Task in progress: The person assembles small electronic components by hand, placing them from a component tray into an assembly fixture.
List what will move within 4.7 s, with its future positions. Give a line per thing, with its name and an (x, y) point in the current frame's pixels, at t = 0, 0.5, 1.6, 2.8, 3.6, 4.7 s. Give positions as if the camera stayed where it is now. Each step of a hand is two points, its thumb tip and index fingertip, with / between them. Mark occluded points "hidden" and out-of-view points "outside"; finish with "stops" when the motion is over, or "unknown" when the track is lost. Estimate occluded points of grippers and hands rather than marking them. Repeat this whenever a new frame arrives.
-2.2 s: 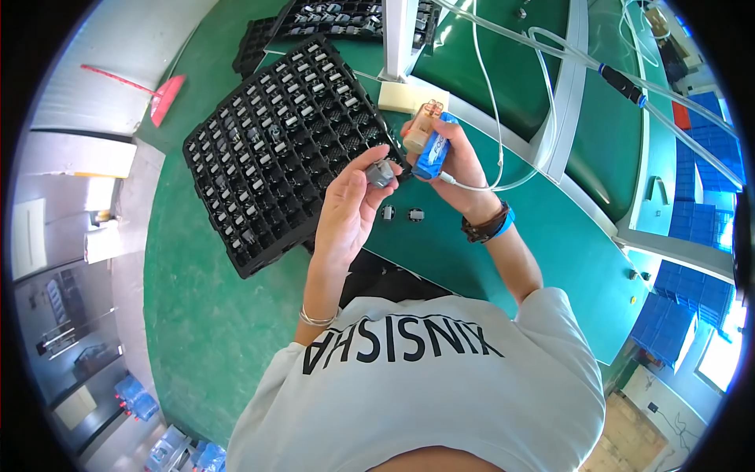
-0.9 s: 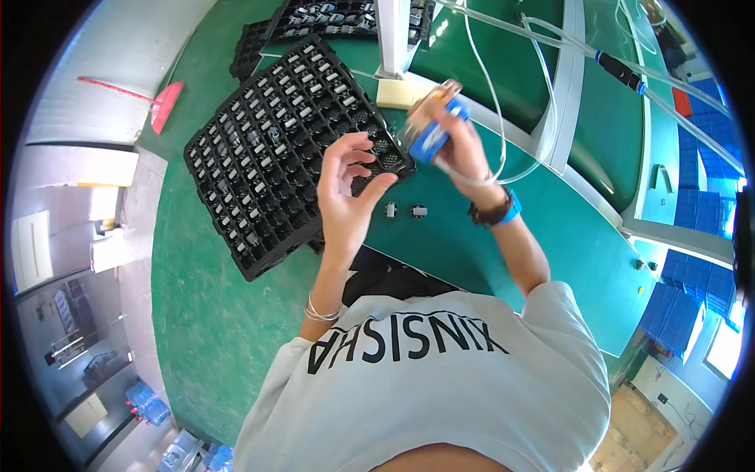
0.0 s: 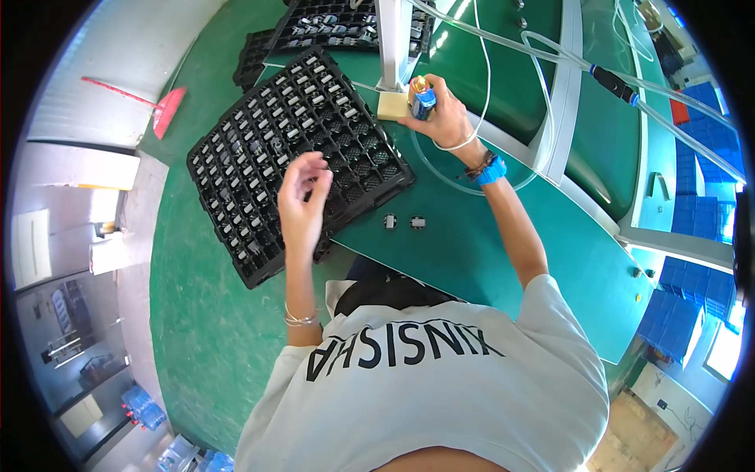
blue and tan wired socket tester: (421, 99) (427, 96) (444, 121) (418, 163) (419, 168) (427, 98)
small gray two-pin plug: hidden (308, 118) (368, 160) (400, 190) (396, 195) hidden
left hand: (328, 173)/(319, 157) (308, 118)/(305, 114) (364, 171)/(356, 152) (417, 212)/(396, 169) (404, 210)/(393, 179) (346, 192)/(339, 176)
right hand: (404, 120)/(427, 80) (408, 107)/(426, 84) (455, 102)/(432, 98) (423, 144)/(390, 152) (421, 149)/(394, 153) (414, 108)/(425, 84)

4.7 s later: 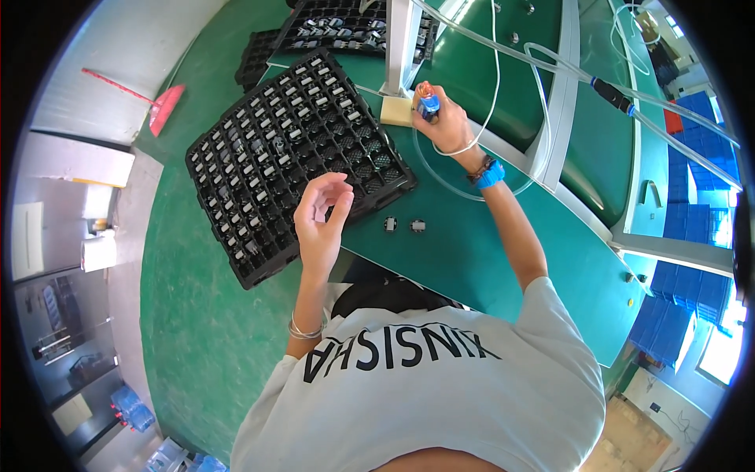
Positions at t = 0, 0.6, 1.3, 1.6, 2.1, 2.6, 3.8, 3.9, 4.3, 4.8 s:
left hand: (349, 193)/(342, 177) (350, 199)/(348, 186) (352, 202)/(352, 190) (348, 201)/(351, 191) (350, 201)/(351, 191) (350, 202)/(351, 194) (364, 208)/(365, 199) stops
right hand: (416, 114)/(428, 90) (415, 111)/(427, 96) (410, 115)/(425, 91) (407, 123)/(429, 90) (409, 125)/(428, 89) (417, 129)/(429, 93) stops

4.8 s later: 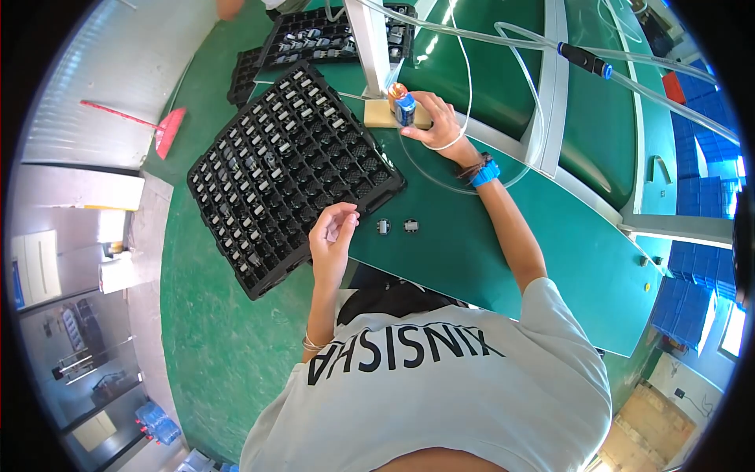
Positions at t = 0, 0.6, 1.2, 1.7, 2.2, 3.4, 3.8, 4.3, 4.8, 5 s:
blue and tan wired socket tester: (402, 105) (405, 104) (421, 93) (492, 43) (428, 103) (417, 147) (408, 100) (417, 99) (409, 101) (417, 100)
small gray two-pin plug: hidden hidden (330, 116) (308, 173) (300, 185) (379, 168) hidden hidden hidden hidden
left hand: (352, 216)/(353, 208) (311, 142)/(307, 130) (326, 117)/(326, 118) (302, 173)/(322, 159) (305, 199)/(319, 174) (363, 206)/(346, 181) (169, 387)/(117, 397) outside (403, 289)/(426, 288) (282, 175)/(282, 164)
right hand: (400, 133)/(411, 95) (403, 128)/(411, 92) (407, 99)/(412, 86) (483, 45)/(493, 34) (425, 92)/(416, 94) (414, 136)/(401, 129) (397, 108)/(406, 92) stops

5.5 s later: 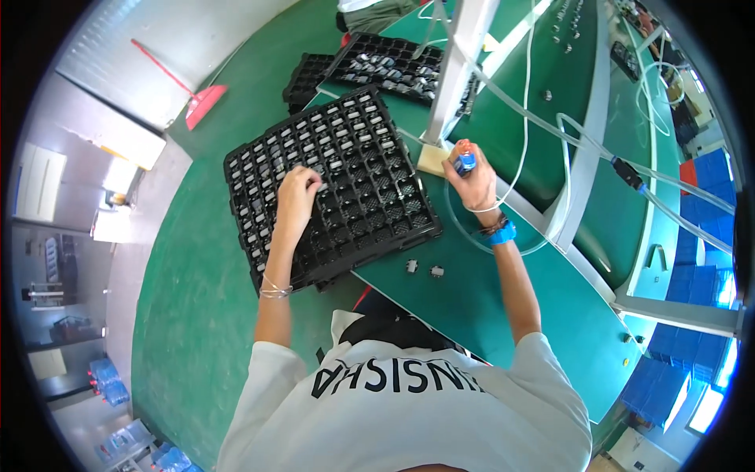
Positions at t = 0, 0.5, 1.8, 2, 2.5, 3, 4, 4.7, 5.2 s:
blue and tan wired socket tester: (465, 160) (467, 154) (445, 222) (445, 227) (450, 229) (473, 162) (456, 159) (458, 154) (532, 125)
small gray two-pin plug: (321, 185) (357, 217) (439, 256) (439, 260) (440, 255) hidden hidden hidden hidden
small gray two-pin plug: hidden hidden hidden hidden hidden hidden hidden (311, 169) (337, 214)
left hand: (318, 182)/(315, 181) (320, 211)/(328, 203) (418, 262)/(417, 240) (420, 267)/(419, 245) (431, 267)/(421, 232) (389, 239)/(376, 213) (312, 186)/(308, 170) (309, 172)/(309, 163) (321, 204)/(336, 197)
right hand: (447, 164)/(460, 148) (456, 153)/(464, 144) (449, 205)/(428, 204) (447, 212)/(427, 210) (451, 215)/(428, 213) (465, 162)/(469, 152) (438, 170)/(460, 142) (443, 158)/(459, 144) (523, 122)/(534, 118)

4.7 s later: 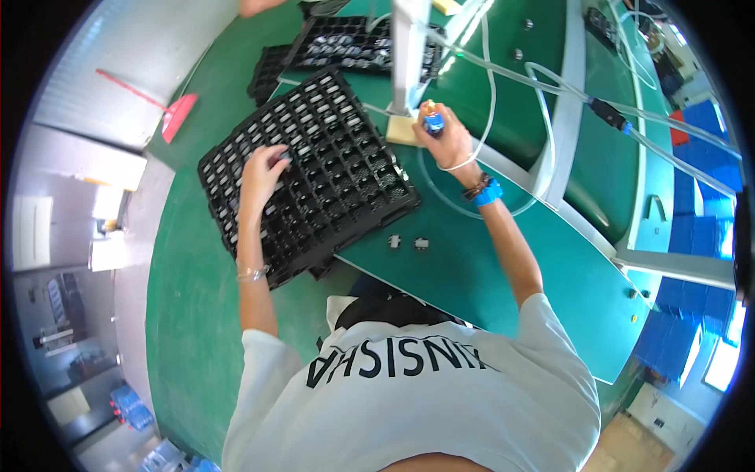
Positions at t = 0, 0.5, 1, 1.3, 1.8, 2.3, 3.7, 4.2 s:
blue and tan wired socket tester: (432, 119) (510, 83) (419, 165) (417, 189) (420, 194) (447, 123) (431, 125) (428, 123)
small gray two-pin plug: (284, 157) (311, 196) (376, 208) (388, 219) (394, 222) hidden hidden hidden
left hand: (283, 161)/(282, 151) (292, 190)/(308, 181) (367, 213)/(365, 196) (388, 224)/(378, 202) (396, 228)/(382, 207) (356, 200)/(347, 185) (302, 155)/(295, 148) (291, 145)/(297, 146)
right hand: (417, 126)/(432, 109) (500, 80)/(511, 75) (430, 140)/(402, 142) (420, 171)/(391, 174) (419, 181)/(393, 182) (436, 125)/(441, 116) (413, 141)/(432, 109) (416, 133)/(430, 119)

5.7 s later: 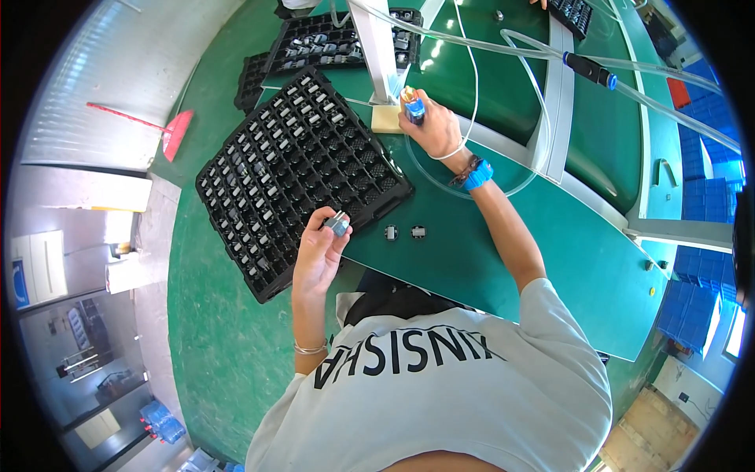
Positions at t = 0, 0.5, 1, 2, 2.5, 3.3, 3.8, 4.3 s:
blue and tan wired socket tester: (413, 106) (481, 62) (442, 98) (433, 119) (415, 107) stops
small gray two-pin plug: (337, 223) (326, 225) (358, 208) (408, 132) hidden hidden hidden hidden
left hand: (325, 230)/(331, 212) (319, 233)/(320, 213) (360, 222)/(348, 199) (343, 198)/(325, 179) (310, 180)/(310, 171) (323, 186)/(326, 177) (336, 186)/(339, 178) (311, 118)/(308, 111)
right hand: (402, 116)/(415, 102) (467, 61)/(478, 52) (437, 89)/(429, 89) (427, 116)/(419, 111) (405, 115)/(414, 99) stops

